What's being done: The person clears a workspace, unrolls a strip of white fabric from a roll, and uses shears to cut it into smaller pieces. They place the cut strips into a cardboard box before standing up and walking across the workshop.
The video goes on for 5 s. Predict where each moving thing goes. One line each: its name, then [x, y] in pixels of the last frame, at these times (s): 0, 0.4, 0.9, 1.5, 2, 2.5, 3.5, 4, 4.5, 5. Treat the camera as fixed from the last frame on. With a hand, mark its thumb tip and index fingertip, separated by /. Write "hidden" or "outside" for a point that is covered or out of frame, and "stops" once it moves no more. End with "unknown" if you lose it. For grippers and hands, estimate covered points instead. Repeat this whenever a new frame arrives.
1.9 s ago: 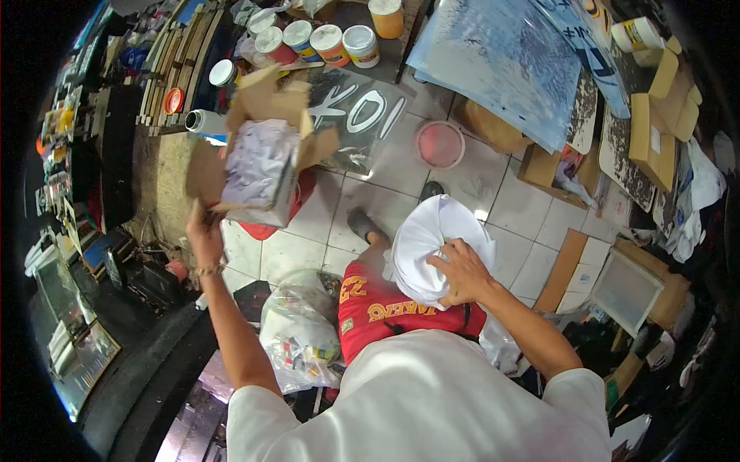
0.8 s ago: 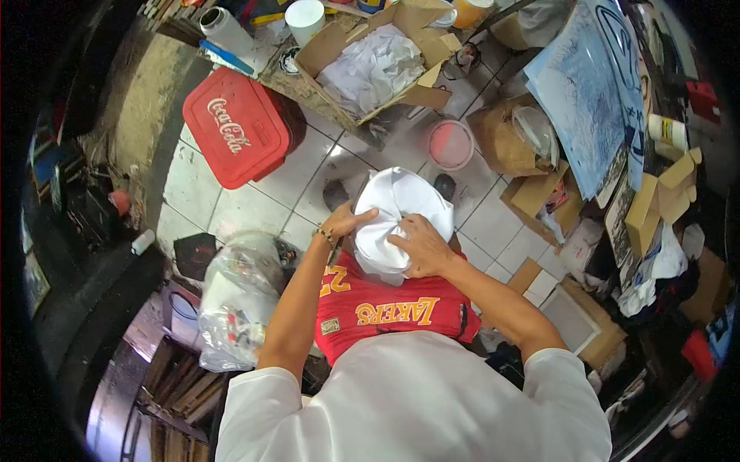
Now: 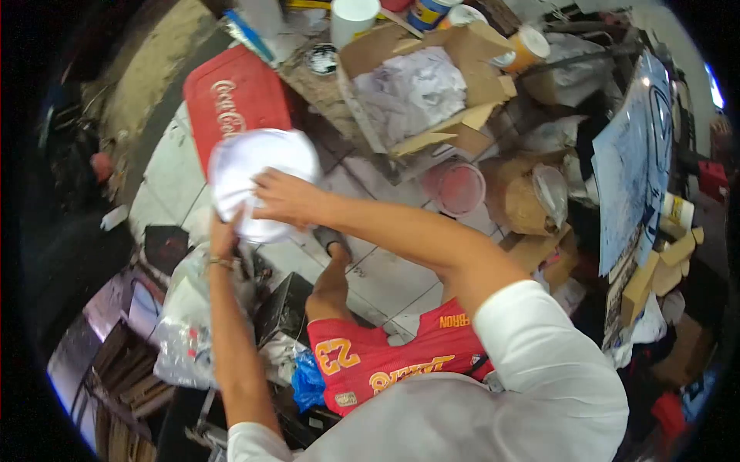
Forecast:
open cardboard box of white scraps: [419, 90] [419, 90] [419, 90] [419, 90] [419, 90] [419, 90] [419, 90] [407, 101] [362, 260] [343, 250]
roll of white fabric: [264, 182] [253, 137] [268, 140] [262, 144] [263, 178] [271, 214] stops
small pink plastic bucket: [457, 188] [457, 188] [455, 189] [395, 265] [401, 255] hidden hidden hidden hidden hidden
large metal shears: hidden [221, 199] [226, 207] [226, 207] [239, 213] [246, 233] [266, 233] [277, 232] [266, 255] [229, 265]
white fabric strip: hidden hidden hidden hidden hidden [265, 218] [279, 211] [290, 210] [256, 222] [226, 234]
left hand: [243, 203]/[233, 197] [219, 155]/[211, 160] [214, 157]/[210, 160] [212, 157]/[206, 161] [204, 178]/[220, 179] [232, 213]/[238, 219] [276, 213]/[270, 219] [288, 213]/[284, 214] [251, 223]/[246, 220] [231, 247]/[228, 244]
right hand: [287, 220]/[256, 209] [335, 217]/[328, 205] [462, 175]/[465, 159] [399, 249]/[385, 243] [392, 264]/[383, 262] [365, 218]/[366, 210] [422, 179]/[434, 162] [409, 143]/[417, 125] [405, 284]/[410, 283] [353, 265]/[357, 259]

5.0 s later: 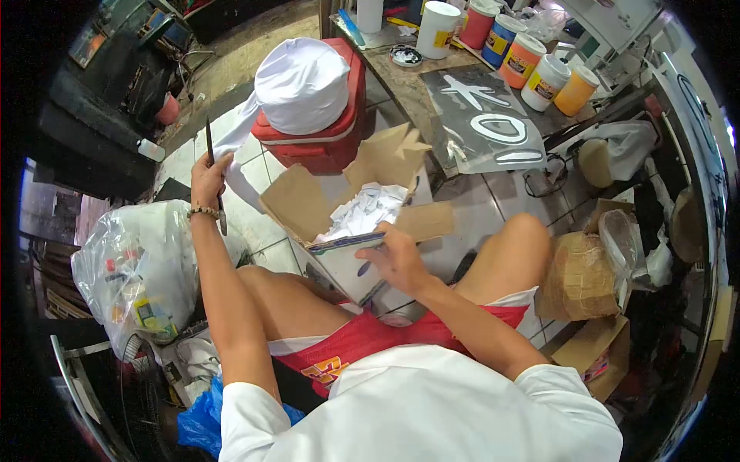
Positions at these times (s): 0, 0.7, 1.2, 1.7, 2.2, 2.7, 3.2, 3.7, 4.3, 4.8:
open cardboard box of white scraps: [358, 219] [352, 200] stops
large metal shears: [214, 173] [273, 184] [277, 172] [269, 168] [359, 197] [367, 184] [362, 191] [385, 189] [377, 190] [375, 191]
white fabric strip: [235, 150] [312, 181] [331, 186] [341, 169] [327, 168] [344, 147] [381, 139] [385, 144] [382, 139] [377, 145]
left hand: [231, 150]/[230, 151] [287, 141]/[280, 148] [295, 151]/[293, 153] [281, 130]/[273, 142] [366, 203]/[357, 181] [368, 216]/[357, 191] [371, 236]/[352, 209] [392, 239]/[380, 193] [381, 237]/[376, 198] [378, 241]/[372, 202]
right hand: [362, 249]/[372, 239] [366, 247]/[361, 227] [347, 201]/[346, 205] [366, 172]/[363, 168] [361, 160]/[364, 182] [371, 135]/[378, 155] [420, 132]/[414, 132] [421, 133]/[421, 138] [422, 143]/[424, 144] [396, 152]/[397, 155]

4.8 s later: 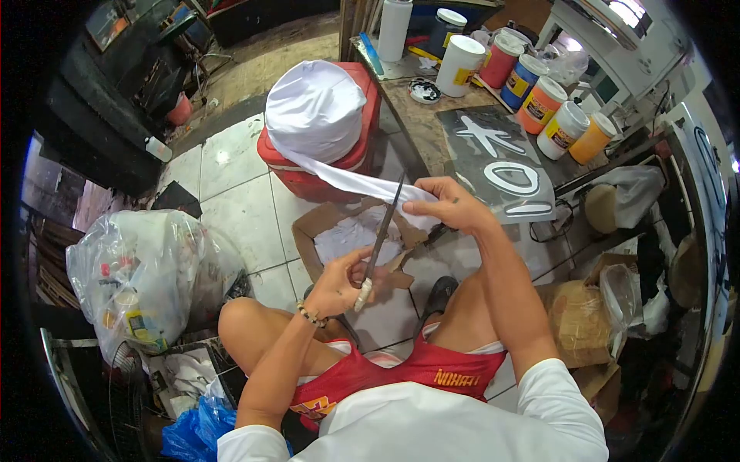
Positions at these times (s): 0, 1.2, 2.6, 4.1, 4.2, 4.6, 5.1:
large metal shears: [380, 240] [374, 239] [332, 210] [283, 207] [286, 200] [347, 235] [361, 240]
white fabric strip: [387, 193] [362, 206] [353, 196] [395, 142] [329, 157] [339, 171] [394, 203]
left hand: [379, 292]/[377, 250] [372, 277]/[376, 243] [347, 255]/[331, 220] [312, 241]/[295, 207] [314, 257]/[303, 209] [336, 299]/[364, 242] [364, 294]/[368, 236]
right hand: [407, 206]/[407, 207] [400, 229]/[365, 207] [388, 212]/[378, 201] outside outside/[326, 5] [363, 111]/[356, 137] [419, 217]/[406, 219]

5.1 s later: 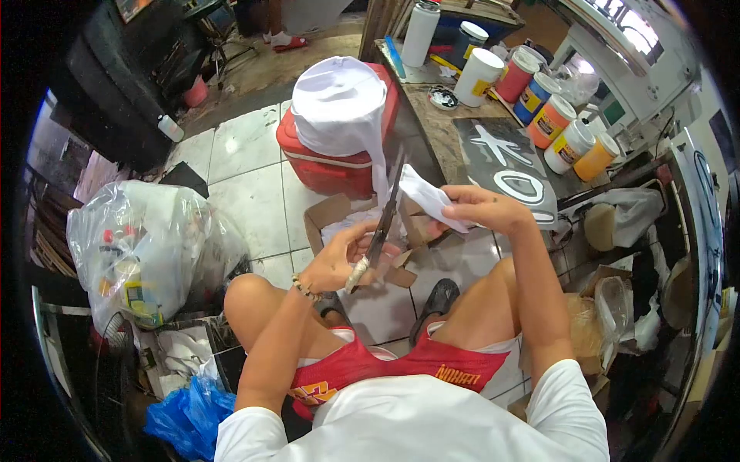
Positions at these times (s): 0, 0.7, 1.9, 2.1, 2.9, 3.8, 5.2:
large metal shears: [383, 225] [393, 224] [396, 224] [379, 225] [325, 184] [302, 179] [405, 235]
white fabric strip: [419, 192] [419, 189] [409, 201] [400, 197] [378, 183] [371, 176] [423, 204]
left hand: [383, 276]/[388, 223] [392, 279]/[398, 232] [396, 279]/[399, 238] [388, 259]/[382, 221] [352, 222]/[335, 186] [334, 220]/[315, 181] [397, 291]/[408, 235]
right hand: [442, 206]/[427, 208] [425, 191]/[422, 187] [410, 205]/[414, 200] [406, 206]/[411, 201] [382, 232]/[380, 220] [359, 208]/[359, 181] [433, 208]/[427, 204]

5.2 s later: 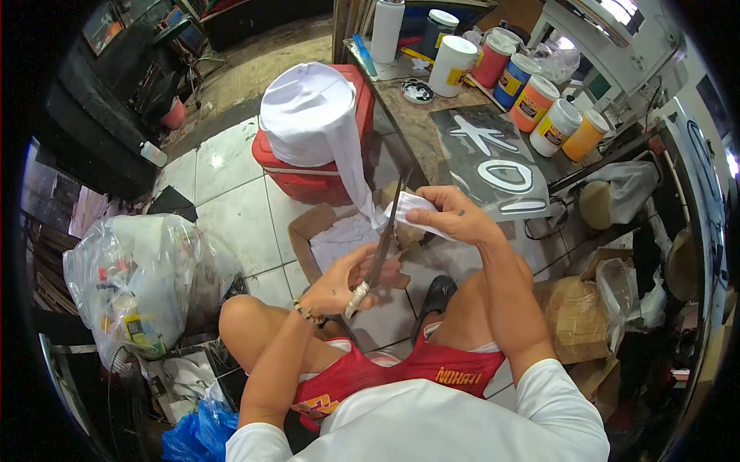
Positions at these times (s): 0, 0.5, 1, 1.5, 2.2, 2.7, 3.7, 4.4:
large metal shears: [384, 245] [392, 243] [357, 227] [296, 201] [404, 256] [379, 245] [394, 244] [385, 242]
white fabric strip: [399, 210] [408, 203] [383, 226] [351, 185] [408, 211] [413, 205] [414, 203] [392, 214]
left hand: [380, 305]/[388, 243] [385, 306]/[398, 258] [372, 276]/[367, 224] [333, 256]/[314, 200] [388, 299]/[413, 265] [383, 302]/[388, 245] [384, 307]/[398, 257] [385, 296]/[387, 246]
right hand: [410, 215]/[404, 210] [414, 206]/[394, 193] [393, 234]/[386, 225] [350, 224]/[359, 202] [456, 188]/[462, 166] [451, 224]/[439, 170] [416, 203]/[397, 200] [399, 220]/[389, 224]

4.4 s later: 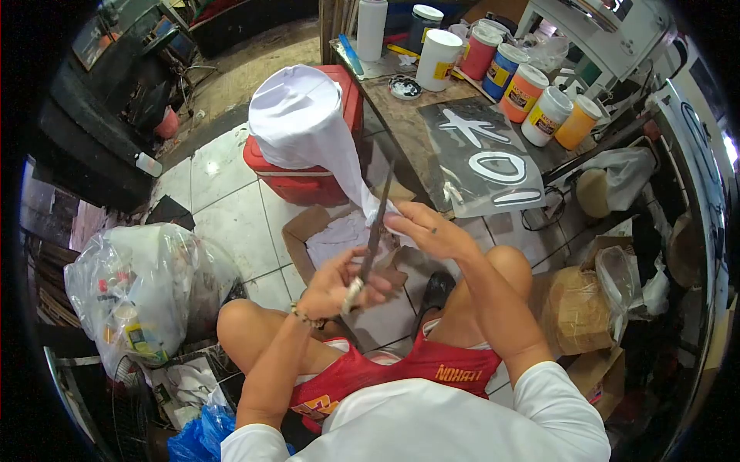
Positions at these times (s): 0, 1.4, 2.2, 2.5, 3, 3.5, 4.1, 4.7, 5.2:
large metal shears: [373, 240] [394, 258] [365, 246] [373, 244] [374, 248] [381, 247] [379, 244] [368, 249] [297, 205]
white fabric strip: [379, 211] [391, 188] [398, 206] [403, 212] [398, 209] [400, 204] [396, 207] [384, 220] [355, 190]
left hand: [375, 294]/[377, 244] [385, 296]/[401, 273] [366, 298]/[370, 240] [372, 303]/[375, 245] [375, 307]/[386, 249] [376, 311]/[387, 260] [372, 309]/[385, 259] [373, 296]/[379, 254] [329, 254]/[316, 208]
right hand: [386, 217]/[377, 221] [416, 168]/[417, 147] [421, 210]/[415, 162] [415, 221]/[400, 192] [407, 217]/[404, 217] [414, 213]/[390, 195] [413, 219]/[377, 204] [397, 228]/[366, 215] [354, 231]/[350, 207]

